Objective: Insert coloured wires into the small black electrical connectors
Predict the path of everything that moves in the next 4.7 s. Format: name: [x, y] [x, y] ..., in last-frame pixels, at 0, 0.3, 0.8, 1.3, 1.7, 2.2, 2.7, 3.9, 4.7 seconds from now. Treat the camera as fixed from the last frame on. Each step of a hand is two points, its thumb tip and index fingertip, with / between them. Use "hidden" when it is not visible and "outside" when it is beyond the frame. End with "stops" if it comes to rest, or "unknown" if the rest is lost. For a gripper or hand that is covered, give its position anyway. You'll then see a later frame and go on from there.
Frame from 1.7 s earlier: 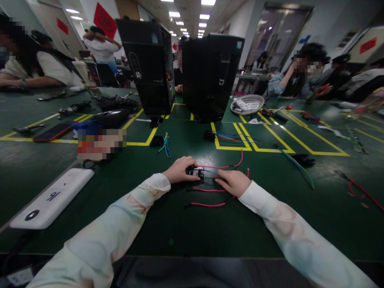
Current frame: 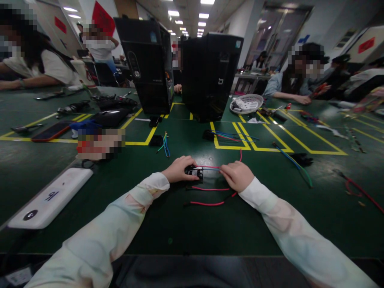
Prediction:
right hand: [221, 172]/[222, 175] [218, 175]/[221, 177] [219, 171]/[224, 175] [218, 174]/[223, 177] [218, 172]/[223, 175] [217, 175]/[222, 177] [217, 177]/[220, 179] [215, 179]/[220, 181] [219, 171]/[218, 172]

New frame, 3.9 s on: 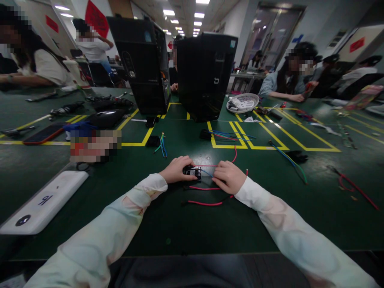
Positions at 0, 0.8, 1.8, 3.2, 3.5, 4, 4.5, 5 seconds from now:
right hand: [213, 178]/[218, 181] [216, 170]/[216, 171] [215, 172]/[218, 174] [217, 167]/[214, 168] [216, 175]/[213, 175] [214, 176]/[216, 177] [214, 169]/[217, 171] [214, 169]/[215, 170]

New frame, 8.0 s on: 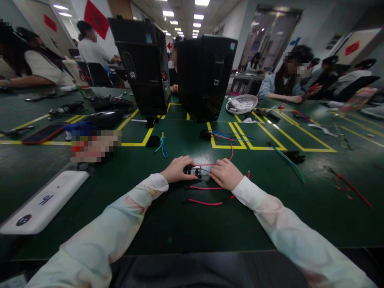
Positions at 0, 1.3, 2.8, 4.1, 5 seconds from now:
right hand: [209, 173]/[214, 174] [216, 169]/[217, 171] [212, 170]/[213, 171] [212, 166]/[215, 166] [214, 167]/[213, 167]

